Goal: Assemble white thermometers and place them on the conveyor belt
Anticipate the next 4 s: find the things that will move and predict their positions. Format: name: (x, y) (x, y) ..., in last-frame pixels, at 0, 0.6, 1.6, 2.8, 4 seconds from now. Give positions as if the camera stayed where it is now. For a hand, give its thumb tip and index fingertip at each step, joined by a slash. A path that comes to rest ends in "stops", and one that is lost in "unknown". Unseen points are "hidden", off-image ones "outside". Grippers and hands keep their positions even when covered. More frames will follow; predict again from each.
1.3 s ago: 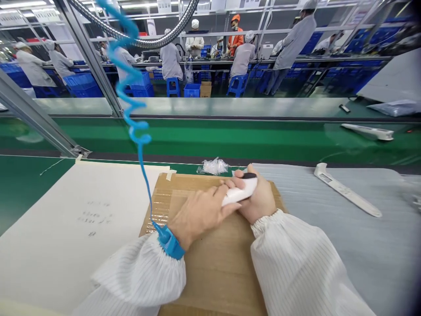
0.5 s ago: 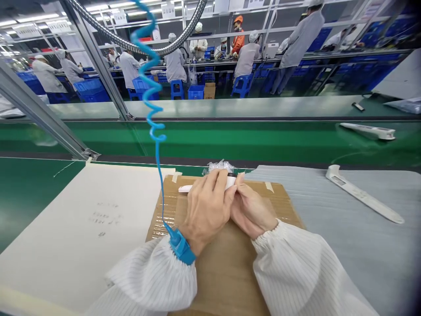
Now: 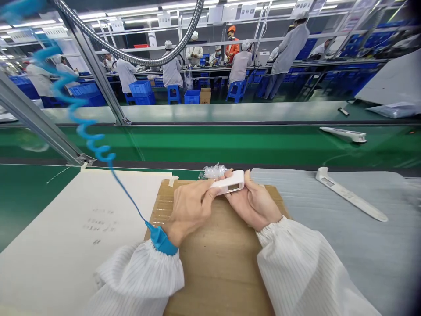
white thermometer: (226, 184) (177, 161) (146, 144) stops
left hand: (215, 185)/(217, 192) (173, 164)/(173, 161) (197, 185)/(201, 183) (191, 177)/(189, 174) (191, 177)/(189, 174)
right hand: (241, 164)/(234, 170) (229, 172)/(224, 170) (223, 184)/(226, 173) (225, 192)/(227, 176) (223, 190)/(227, 177)

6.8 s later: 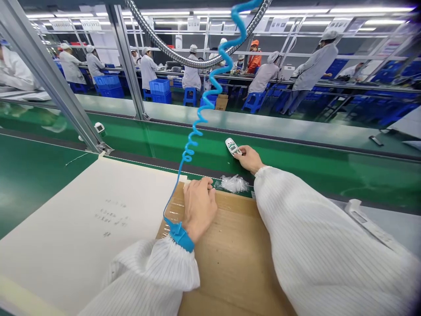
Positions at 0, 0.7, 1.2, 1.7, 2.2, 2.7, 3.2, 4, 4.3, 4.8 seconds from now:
white thermometer body with circuit board: (233, 147) (236, 196) (202, 175) (207, 174) (216, 175) (225, 184) (249, 184) (283, 214) (262, 201) (273, 205)
white thermometer front cover: (372, 227) (372, 227) (372, 227) (387, 238) (300, 196) (260, 201) (284, 203) (295, 224) (283, 213) (297, 218)
left hand: (211, 190)/(214, 184) (240, 199)/(236, 206) (204, 172)/(206, 182) (212, 172)/(214, 182) (224, 177)/(220, 179) (233, 188)/(225, 192) (228, 186)/(229, 175) (259, 220)/(248, 206) (248, 199)/(242, 180) (252, 203)/(250, 187)
right hand: (235, 153)/(236, 148) (252, 188)/(252, 189) (242, 183)/(242, 189) (361, 222)/(381, 227) (292, 184)/(299, 169) (248, 193)/(246, 178) (255, 190)/(248, 181) (270, 187)/(269, 195) (258, 181)/(240, 179) (252, 184)/(240, 186)

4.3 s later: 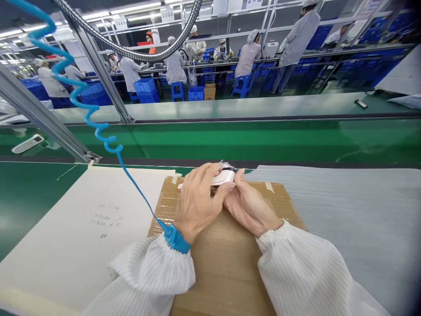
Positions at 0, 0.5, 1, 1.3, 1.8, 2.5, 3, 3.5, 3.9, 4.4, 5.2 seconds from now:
white thermometer body with circuit board: (218, 178) (221, 178) (214, 181) (176, 150) (167, 144) (93, 143) stops
white thermometer front cover: (218, 183) (222, 183) (211, 179) (177, 150) (167, 144) (93, 143) stops
left hand: (227, 181)/(220, 165) (230, 184)/(228, 170) (204, 168)/(209, 182) (175, 151)/(175, 149) (178, 154)/(174, 151) (193, 172)/(185, 158) (193, 174)/(186, 162) stops
right hand: (235, 163)/(218, 164) (229, 166)/(218, 170) (234, 165)/(221, 163) (238, 164)/(228, 160) (252, 159)/(238, 157) (248, 164)/(246, 158) (236, 173)/(245, 162) (236, 178)/(245, 163) (239, 178)/(245, 165) (239, 178)/(246, 165) (245, 159)/(245, 166)

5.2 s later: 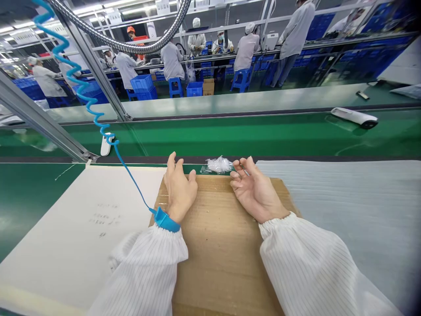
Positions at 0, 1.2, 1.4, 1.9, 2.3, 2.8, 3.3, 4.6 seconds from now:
left hand: (191, 171)/(185, 159) (191, 173)/(190, 172) (191, 173)/(190, 169) (191, 171)/(188, 160) (192, 171)/(189, 161) (192, 172)/(189, 162) (192, 172)/(190, 162) (190, 173)/(190, 175)

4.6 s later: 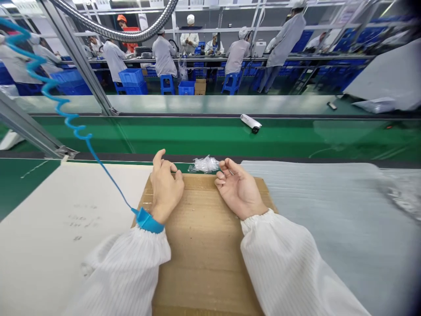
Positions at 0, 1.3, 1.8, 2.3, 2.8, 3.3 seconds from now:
white thermometer body with circuit board: (251, 123) hidden (220, 123) (190, 142) (187, 163) (165, 159)
left hand: (178, 172)/(178, 174) (178, 174)/(179, 167) (179, 174)/(179, 167) (187, 166)/(181, 149) (190, 171)/(195, 167) (169, 164)/(174, 165)

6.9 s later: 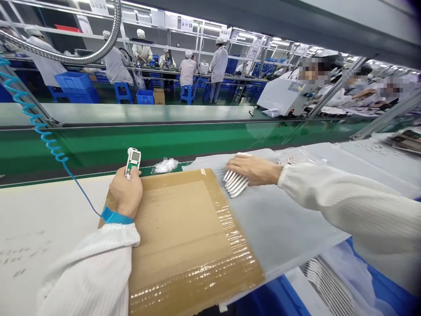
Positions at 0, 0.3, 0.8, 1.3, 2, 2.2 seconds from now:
white thermometer body with circuit board: (132, 163) (133, 163) (132, 163) (136, 161) (149, 166) (149, 166)
white thermometer front cover: hidden hidden (248, 185) (259, 179) (165, 170) (167, 171)
left hand: (134, 169)/(137, 171) (134, 169)/(137, 171) (133, 169)/(138, 171) (146, 166)/(144, 168) (165, 169)/(160, 175) (164, 170)/(157, 174)
right hand: (244, 176)/(225, 171) (254, 177)/(225, 174) (249, 176)/(254, 178) (251, 170)/(259, 177) (168, 165)/(168, 157) (173, 165)/(169, 157)

